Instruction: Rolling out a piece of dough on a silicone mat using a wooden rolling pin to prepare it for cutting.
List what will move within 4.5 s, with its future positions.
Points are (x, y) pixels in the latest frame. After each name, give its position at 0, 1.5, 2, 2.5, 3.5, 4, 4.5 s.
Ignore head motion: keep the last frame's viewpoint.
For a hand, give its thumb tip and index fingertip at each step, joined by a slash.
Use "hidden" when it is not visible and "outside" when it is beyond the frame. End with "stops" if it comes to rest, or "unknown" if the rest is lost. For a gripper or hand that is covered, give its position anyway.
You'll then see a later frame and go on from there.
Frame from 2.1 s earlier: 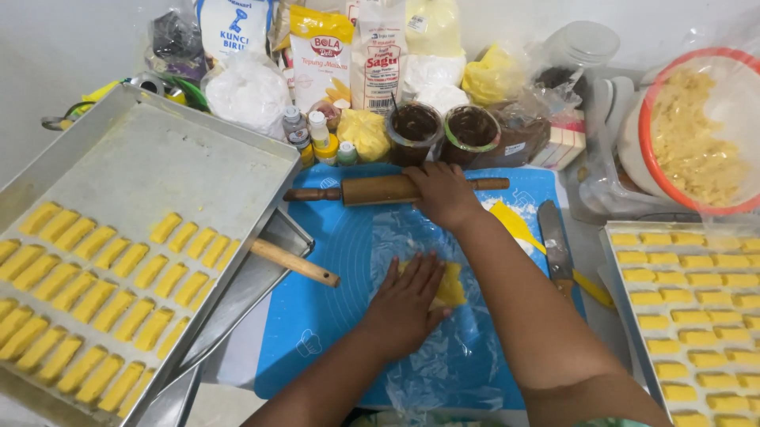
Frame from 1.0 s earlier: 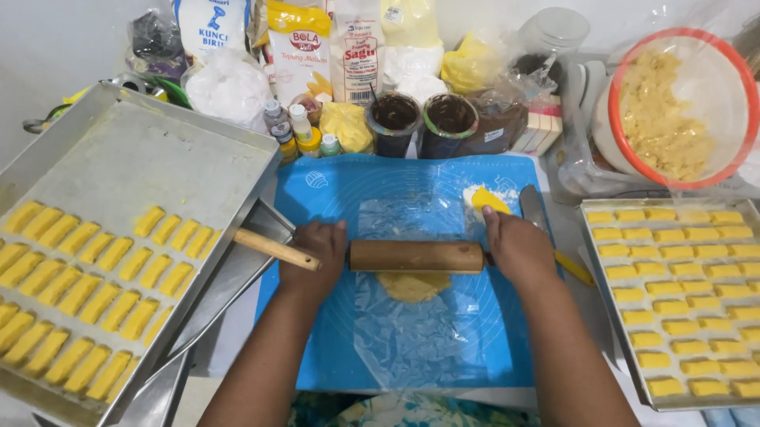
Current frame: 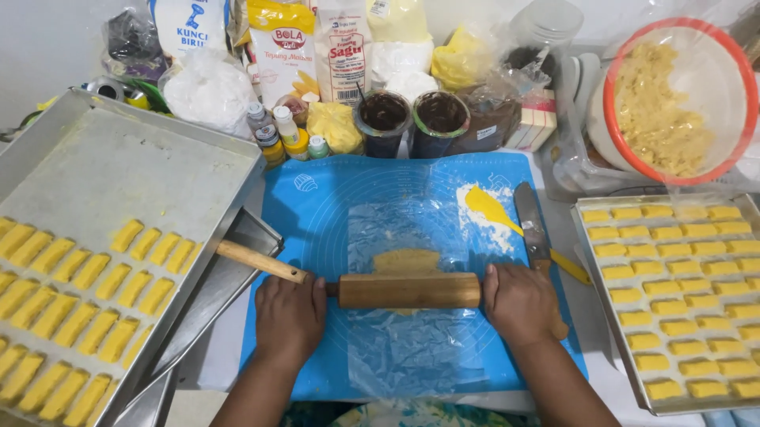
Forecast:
wooden rolling pin: (408, 291) (408, 247) (407, 251) (408, 257) (407, 261) stops
left hand: (321, 282)/(316, 285) (316, 225)/(308, 205) (322, 228)/(313, 200) (326, 239)/(313, 216) (331, 229)/(322, 208) (332, 237)/(321, 220) (387, 210)/(374, 196)
right hand: (493, 268)/(494, 284) (482, 207)/(486, 209) (481, 215)/(484, 215) (485, 232)/(487, 233) (483, 232)/(486, 250) (491, 240)/(492, 253) (433, 209)/(440, 209)

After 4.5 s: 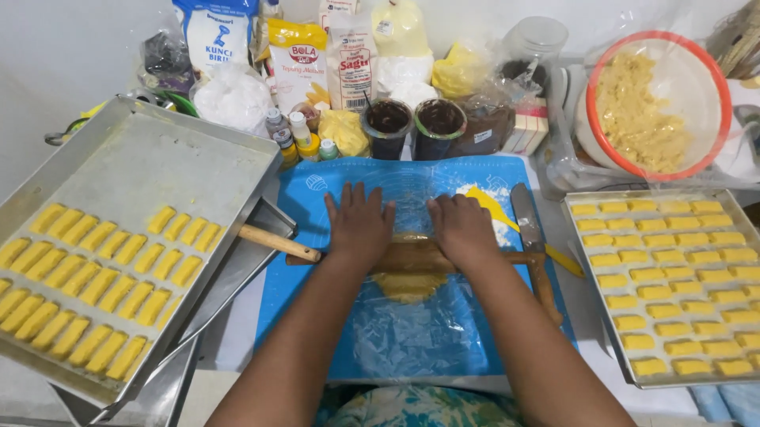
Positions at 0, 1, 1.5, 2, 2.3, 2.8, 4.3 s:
wooden rolling pin: (411, 257) (410, 261) (412, 268) (410, 276) (412, 251) (410, 278) (416, 245)
left hand: (389, 206)/(378, 195) (422, 315)/(426, 312) (429, 362)/(443, 324) (428, 365)/(440, 330) (429, 365)/(445, 325) (426, 367)/(440, 329) (427, 369)/(446, 332)
right hand: (432, 205)/(439, 207) (400, 263)/(404, 248) (398, 286)/(401, 251) (390, 294)/(390, 258) (392, 267)/(393, 234) (389, 296)/(389, 261) (397, 257)/(398, 227)

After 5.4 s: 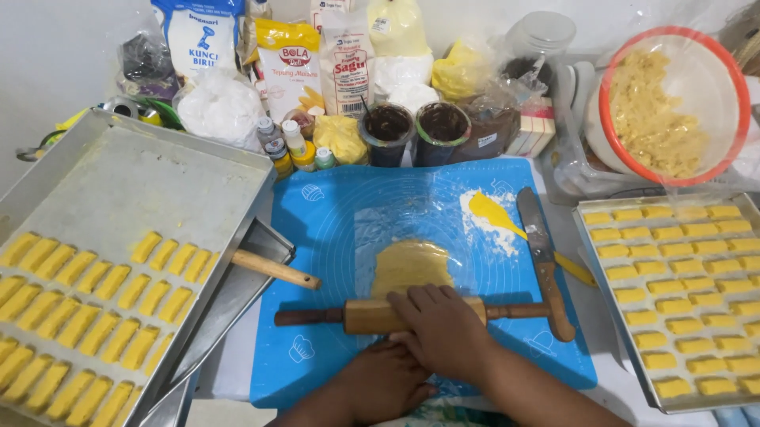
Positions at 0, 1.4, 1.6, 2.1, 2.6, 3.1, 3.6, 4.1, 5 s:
wooden rolling pin: (413, 314) (408, 279) (425, 316) (421, 243) (412, 282) (404, 242) (425, 258) (423, 272) (404, 315)
left hand: (436, 390)/(439, 366) (437, 390)/(450, 351) (434, 391)/(440, 361) (435, 389)/(454, 347) (435, 391)/(452, 350) (434, 392)/(453, 349) (435, 392)/(453, 349) (432, 392)/(452, 354) (432, 407)/(449, 378)
right hand: (393, 329)/(390, 294) (387, 294)/(386, 260) (403, 331)/(400, 295) (401, 257)/(404, 227) (393, 297)/(391, 264) (384, 257)/(384, 230) (404, 272)/(406, 241) (402, 286)/(404, 256) (381, 333)/(378, 297)

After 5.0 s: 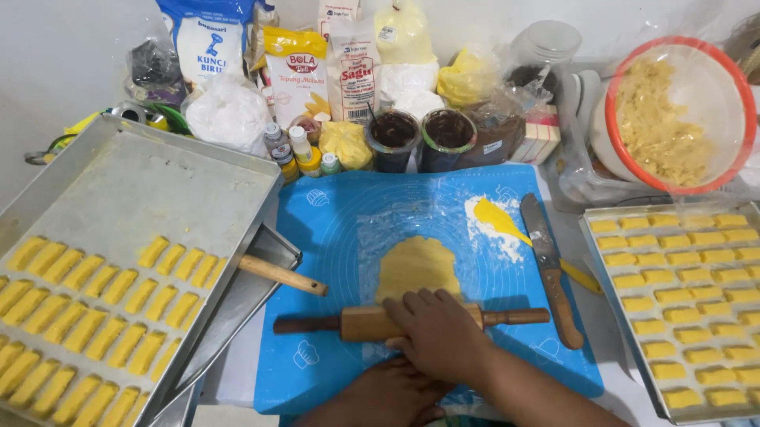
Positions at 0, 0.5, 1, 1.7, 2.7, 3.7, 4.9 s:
wooden rolling pin: (411, 320) (410, 277) (435, 256) (436, 269) (412, 281) (432, 315) (410, 303)
right hand: (388, 338)/(384, 302) (386, 290)/(391, 265) (414, 269)/(418, 241) (413, 278)/(418, 247) (390, 294)/(393, 264) (408, 323)/(412, 289) (387, 315)/(388, 283)

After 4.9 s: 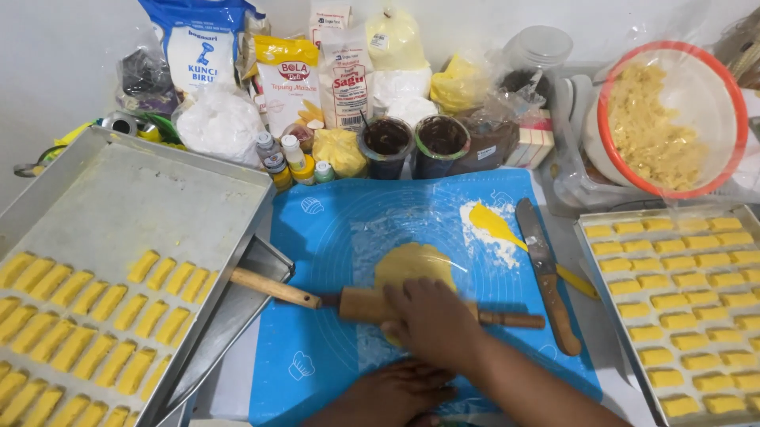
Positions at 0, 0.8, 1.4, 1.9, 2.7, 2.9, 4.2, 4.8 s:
wooden rolling pin: (408, 310) (423, 327) (428, 318) (419, 269) (406, 289) (419, 332) (456, 236) (525, 238)
clear plastic sheet: (419, 302) (419, 302) (419, 302) (419, 302) (419, 302) (419, 302) (419, 310) (423, 244)
left hand: (438, 421)/(456, 394) (437, 422)/(454, 398) (439, 426)/(456, 396) (438, 425)/(458, 389) (436, 426)/(458, 390) (433, 424)/(456, 396) (437, 403)/(443, 398) (415, 252)/(407, 250)
right hand: (385, 323)/(386, 289) (397, 339)/(401, 303) (407, 326)/(408, 291) (398, 283)/(399, 250) (387, 308)/(382, 277) (403, 353)/(392, 315) (458, 257)/(467, 221) (527, 258)/(538, 225)

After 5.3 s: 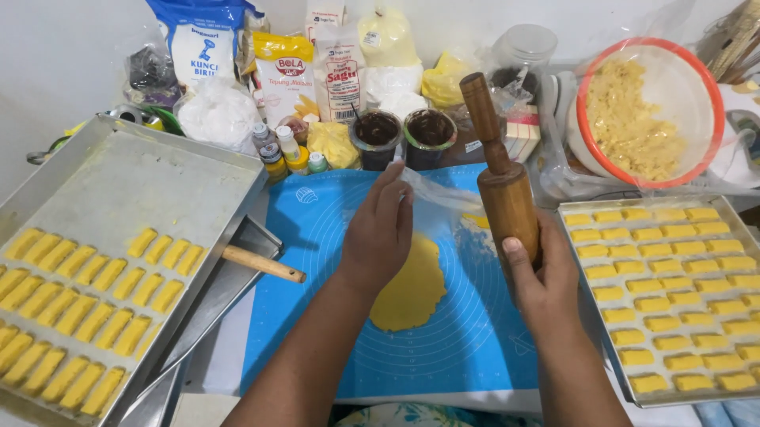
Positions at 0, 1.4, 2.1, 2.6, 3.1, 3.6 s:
wooden rolling pin: (511, 218) (407, 197) (402, 184) stops
clear plastic sheet: (427, 199) (384, 222) (393, 217) (392, 208) stops
left hand: (408, 199)/(406, 193) (364, 236)/(370, 224) (360, 231)/(365, 225) (349, 208)/(349, 212) (338, 224)/(345, 219) (328, 244)/(333, 236)
right hand: (511, 233)/(525, 204) (390, 212)/(394, 185) (436, 222)/(422, 208) (434, 206)/(435, 202) (484, 223)/(472, 214) (521, 266)/(532, 245)

